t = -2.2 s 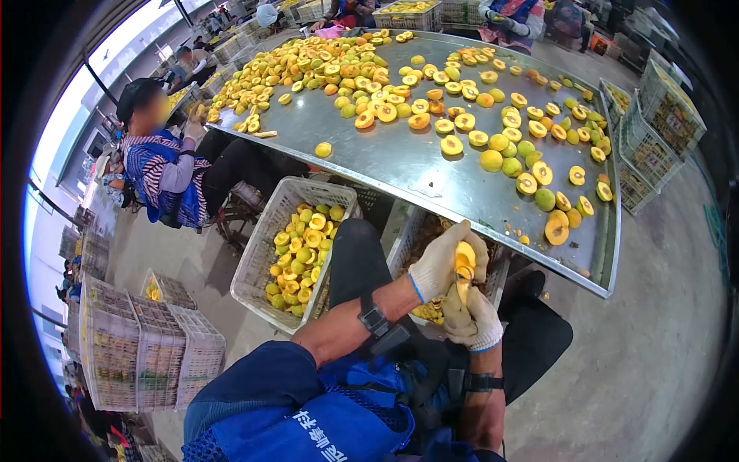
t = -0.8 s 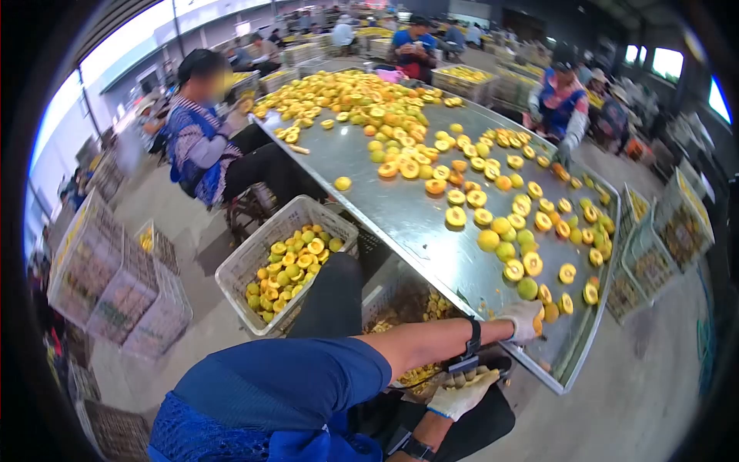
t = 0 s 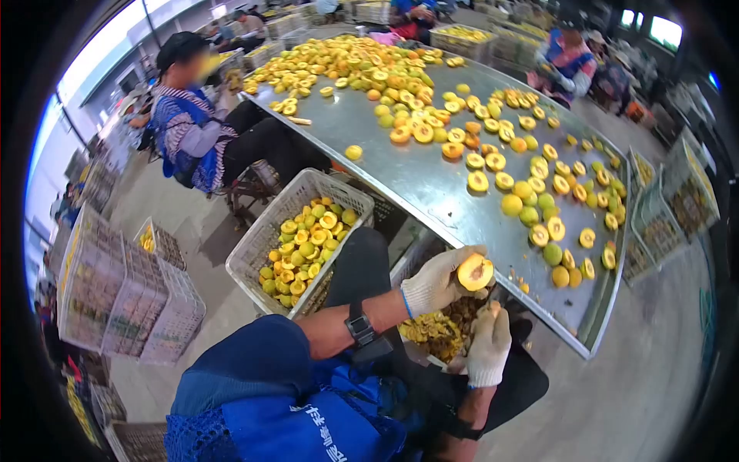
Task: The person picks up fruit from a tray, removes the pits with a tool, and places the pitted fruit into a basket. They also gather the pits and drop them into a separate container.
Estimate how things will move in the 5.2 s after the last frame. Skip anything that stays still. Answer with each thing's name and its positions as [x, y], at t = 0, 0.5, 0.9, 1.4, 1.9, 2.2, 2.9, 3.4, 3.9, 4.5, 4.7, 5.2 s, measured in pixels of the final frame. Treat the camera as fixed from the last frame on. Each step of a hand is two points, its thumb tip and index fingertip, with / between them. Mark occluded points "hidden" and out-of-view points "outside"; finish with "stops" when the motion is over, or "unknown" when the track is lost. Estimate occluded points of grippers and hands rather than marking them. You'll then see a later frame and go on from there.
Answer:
wooden-handled pitting tool: [494, 305] [480, 294] [479, 300] [483, 307] [477, 309] [474, 313] [486, 312] [476, 313] [469, 307] [474, 305] [480, 305] [513, 304]
orange peach half: [475, 273] [472, 283] [477, 287] [489, 294] [487, 293] [489, 300] [477, 283] [399, 221] hidden hidden hidden hidden
yellow-green peach half: [477, 181] [477, 181] [477, 181] [477, 181] [477, 181] [477, 181] [477, 181] [477, 181] [477, 181] [486, 185] [484, 199] [494, 295]
left hand: [479, 282]/[484, 256] [467, 257]/[483, 267] [474, 262]/[488, 276] [492, 263]/[500, 285] [494, 262]/[496, 294] [502, 266]/[500, 303] [472, 252]/[489, 271] [411, 227]/[407, 208] [403, 171]/[398, 174] [487, 187]/[484, 182] [485, 211]/[486, 201] [481, 307]/[507, 276]
right hand: [488, 313]/[482, 315] [474, 302]/[470, 307] [469, 306]/[476, 304] [472, 311]/[473, 309] [469, 312]/[462, 320] [475, 313]/[464, 329] [490, 317]/[468, 329] [476, 316]/[467, 330] [464, 311]/[458, 320] [467, 310]/[462, 318] [471, 308]/[464, 315] [505, 307]/[501, 292]

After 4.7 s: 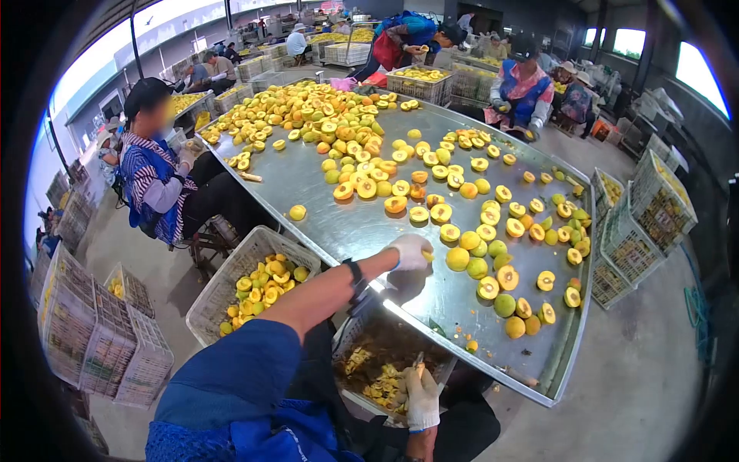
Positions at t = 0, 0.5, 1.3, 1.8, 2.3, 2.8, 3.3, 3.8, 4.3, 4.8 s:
wooden-handled pitting tool: [420, 367] [447, 371] [429, 369] [399, 369] [399, 369] [390, 368] [384, 367] [376, 377] [375, 383] [385, 380]
yellow-green peach half: [426, 255] [424, 364] [399, 365] [385, 352] [382, 361] [380, 355] [381, 356] [378, 366] [382, 374] [392, 352]
left hand: [426, 269]/[428, 257] [410, 377]/[437, 344] [395, 365]/[412, 352] [375, 329]/[400, 336] [385, 362]/[399, 345] [382, 339]/[395, 338] [379, 331]/[394, 343] [379, 340]/[393, 362] [400, 345]/[397, 379] [396, 325]/[409, 348]
right hand: [409, 371]/[403, 378] [437, 375]/[434, 358] [413, 376]/[423, 362] [390, 376]/[388, 376] [389, 374]/[392, 375] [382, 373]/[378, 374] [375, 372]/[372, 373] [372, 376]/[362, 393] [386, 379]/[370, 396] [396, 376]/[380, 390]

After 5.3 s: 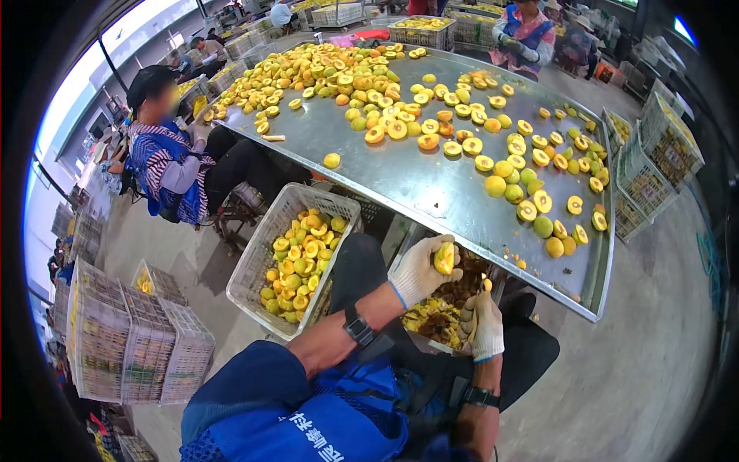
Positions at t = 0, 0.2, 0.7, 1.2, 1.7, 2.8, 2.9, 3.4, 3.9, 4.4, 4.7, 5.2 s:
wooden-handled pitting tool: [486, 284] [472, 283] [464, 294] [475, 297] [470, 292] [478, 265] [475, 264] [474, 265] [475, 263] [465, 270] [459, 273] [451, 284]
yellow-green peach half: [445, 258] [421, 244] hidden hidden hidden hidden hidden hidden hidden hidden hidden hidden
large yellow peach half: [495, 186] [495, 186] [495, 186] [495, 186] [494, 187] [457, 235] [460, 240] [465, 249] [462, 248] [461, 253] [458, 253] [460, 264]
left hand: [465, 268]/[459, 250] [418, 229]/[430, 226] [286, 209]/[277, 208] [501, 190]/[498, 181] [502, 189]/[499, 179] [437, 229]/[460, 209] [437, 226]/[462, 213] [468, 232]/[477, 231] [441, 217]/[471, 228] [442, 220]/[468, 234] [447, 219]/[471, 241] [461, 225]/[472, 266]
right hand: [485, 291]/[470, 303] [469, 292]/[463, 303] [466, 295]/[462, 305] [471, 299]/[465, 309] [464, 297]/[461, 304] [474, 274]/[466, 280] [468, 276]/[467, 281] [468, 274]/[467, 270] [472, 270]/[463, 269] [463, 275]/[451, 278] [451, 280]/[444, 287] [452, 286]/[448, 305]

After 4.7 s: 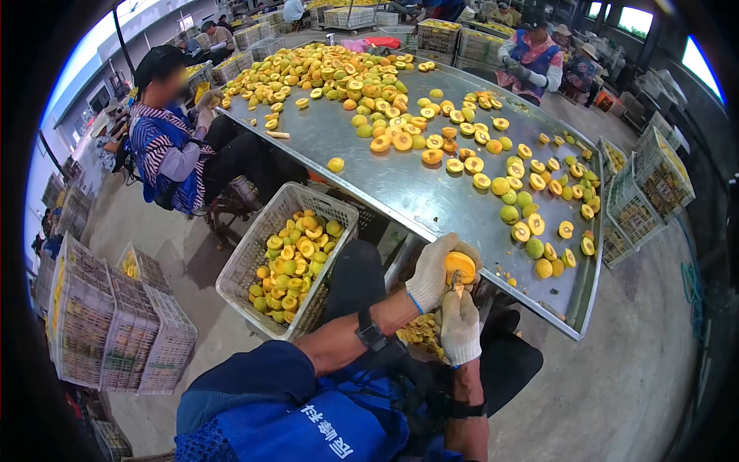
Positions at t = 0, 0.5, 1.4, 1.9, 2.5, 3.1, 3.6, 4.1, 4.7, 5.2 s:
wooden-handled pitting tool: [458, 286] [451, 296] [465, 300] [453, 299] [458, 295] [461, 289] [477, 273] [465, 268] [456, 272] [451, 280]
large yellow peach half: [460, 268] [461, 278] [452, 249] hidden hidden hidden hidden hidden hidden hidden
orange peach half with dark pit: [432, 157] [432, 157] [432, 157] [432, 157] [435, 156] [444, 166] [455, 232] [459, 254] [455, 256] [456, 265]
left hand: [454, 235]/[474, 257] [467, 242]/[474, 281] [464, 239]/[458, 232] [291, 198]/[285, 205] [434, 150]/[418, 157] [447, 170]/[440, 165] [464, 240]/[464, 228] [448, 232]/[466, 235] [441, 226]/[463, 240] [448, 224]/[468, 253]
right hand: [451, 293]/[443, 299] [452, 298]/[447, 316] [466, 299]/[456, 318] [444, 304]/[445, 314] [450, 296]/[445, 292] [454, 289]/[450, 292] [472, 281]/[468, 281] [461, 275]/[460, 275] [450, 281]/[448, 286] [445, 287]/[438, 292]

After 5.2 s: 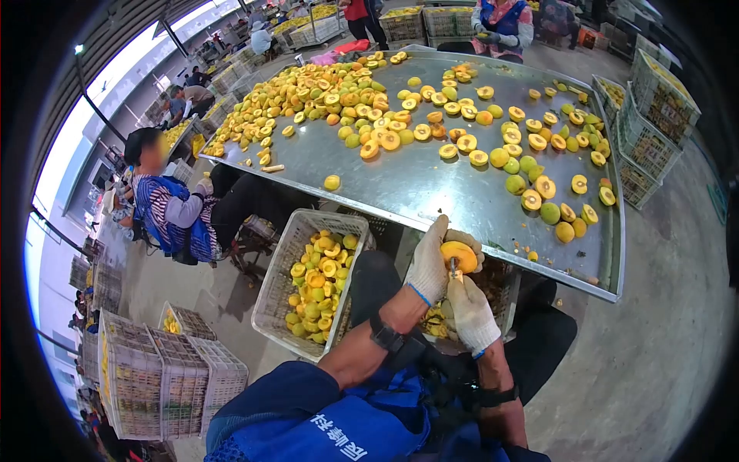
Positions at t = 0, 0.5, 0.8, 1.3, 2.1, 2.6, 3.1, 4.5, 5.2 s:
wooden-handled pitting tool: [456, 274] [450, 284] [451, 292] [491, 279] [511, 279] [518, 288] [476, 263] [478, 269] [480, 276]
orange peach half with dark pit: [458, 256] [461, 269] [458, 262] [389, 230] hidden hidden hidden hidden hidden
yellow-green peach half: [531, 200] [531, 200] [531, 200] [531, 200] [534, 200] [513, 211] [458, 240] [470, 254] [477, 259]
left hand: [439, 217]/[468, 242] [458, 223]/[474, 261] [446, 227]/[470, 245] [389, 223]/[389, 213] [536, 191]/[520, 194] [519, 207]/[515, 209] [449, 224]/[465, 224] [448, 223]/[479, 241] [468, 223]/[488, 250]
right hand: [451, 282]/[446, 289] [452, 288]/[448, 306] [455, 292]/[451, 311] [498, 276]/[484, 293] [513, 281]/[497, 294] [526, 285]/[505, 289] [472, 276]/[471, 279] [471, 279]/[472, 276] [468, 289]/[465, 288]

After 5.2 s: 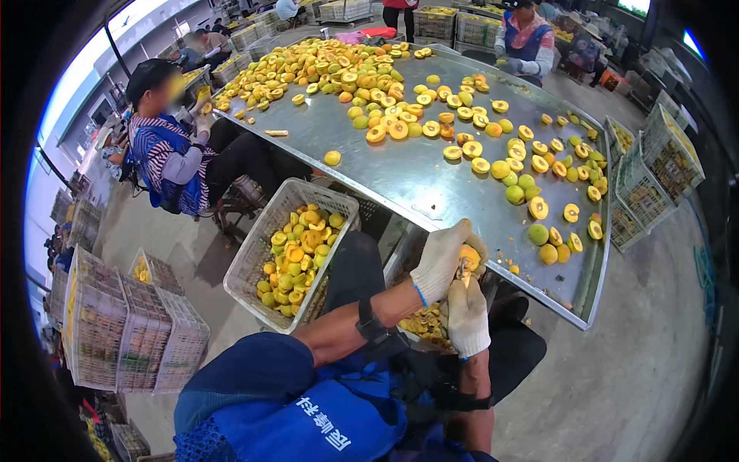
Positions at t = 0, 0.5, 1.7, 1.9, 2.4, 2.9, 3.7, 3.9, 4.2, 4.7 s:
wooden-handled pitting tool: [465, 276] [457, 283] [469, 298] [476, 294] [589, 246] [547, 183] [536, 218] [545, 223] [549, 182] [496, 169]
yellow-green peach half: [468, 259] [465, 274] [360, 204] hidden hidden hidden hidden hidden hidden hidden
peach half with red pit: [538, 208] [538, 208] [538, 208] [538, 208] [538, 208] [538, 215] [499, 233] stops
green peach half: [537, 233] [537, 233] [537, 233] [537, 233] [537, 233] [538, 246] [495, 255] stops
green peach half: hidden hidden hidden hidden [516, 200] [518, 206] [472, 245] stops
orange peach half: hidden hidden [374, 133] [374, 133] [376, 133] [404, 136] [421, 212] [421, 212] [421, 212] hidden
yellow peach half: hidden hidden hidden hidden [414, 128] [421, 136] [463, 184] [463, 184] [463, 184] [458, 196]
yellow peach half: hidden hidden hidden hidden [471, 149] [471, 149] [471, 149] [471, 149] [471, 148] [457, 176]
left hand: [466, 222]/[480, 252] [481, 235]/[476, 275] [367, 195]/[368, 197] [324, 175]/[322, 181] [370, 122]/[364, 126] [414, 123]/[404, 114] [458, 143]/[454, 143] [466, 123]/[455, 120] [474, 136]/[468, 128] [475, 171]/[479, 166]
right hand: [452, 287]/[449, 285] [454, 289]/[448, 305] [468, 301]/[463, 317] [471, 300]/[468, 305] [581, 246]/[585, 247] [542, 185]/[543, 183] [532, 220]/[535, 209] [544, 227]/[547, 220] [545, 188]/[542, 189] [493, 175]/[494, 176]

